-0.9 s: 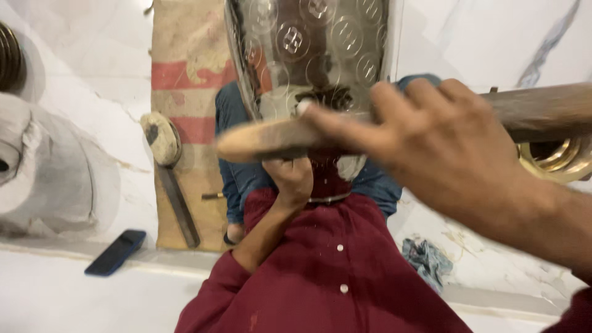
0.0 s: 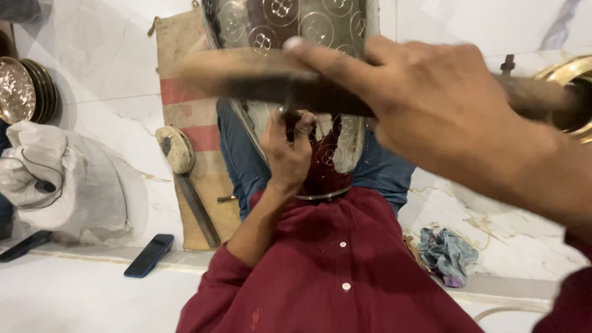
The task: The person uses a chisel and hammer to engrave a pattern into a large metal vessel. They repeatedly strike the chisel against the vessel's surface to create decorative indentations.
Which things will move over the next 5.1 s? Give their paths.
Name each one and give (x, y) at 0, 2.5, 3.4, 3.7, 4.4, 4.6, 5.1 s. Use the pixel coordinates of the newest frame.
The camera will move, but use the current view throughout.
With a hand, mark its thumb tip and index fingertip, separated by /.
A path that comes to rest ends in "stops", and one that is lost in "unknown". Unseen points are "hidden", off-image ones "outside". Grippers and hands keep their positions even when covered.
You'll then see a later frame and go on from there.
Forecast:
flat wooden mallet stick: (379, 85) hidden (467, 26) (458, 76) (448, 72) (387, 66) (281, 47)
small metal chisel: (290, 111) hidden (273, 119) (248, 63) (298, 71) (293, 79) (244, 112)
left hand: (307, 116)/(299, 110) (443, 274)/(499, 280) (295, 145)/(296, 134) (267, 80)/(260, 49) (293, 95)/(309, 58) (290, 97)/(298, 66) (258, 96)/(232, 80)

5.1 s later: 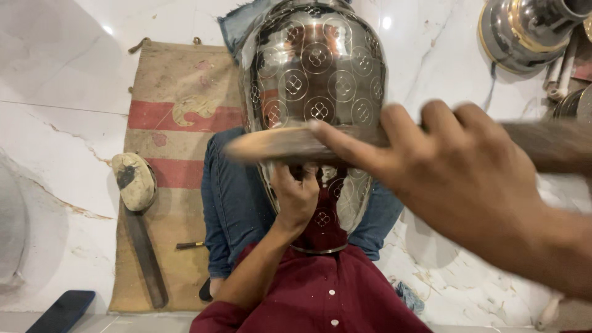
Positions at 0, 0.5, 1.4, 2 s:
flat wooden mallet stick: (416, 146) (431, 164) (452, 204) (422, 136)
small metal chisel: (297, 170) (352, 152) (366, 153) (335, 135)
left hand: (314, 159)/(293, 141) (345, 163)/(357, 150) (349, 166)/(379, 147) (341, 147)/(345, 127)
right hand: (398, 151)/(340, 119) (446, 201)/(440, 151) (424, 201)/(450, 192) (446, 173)/(433, 116)

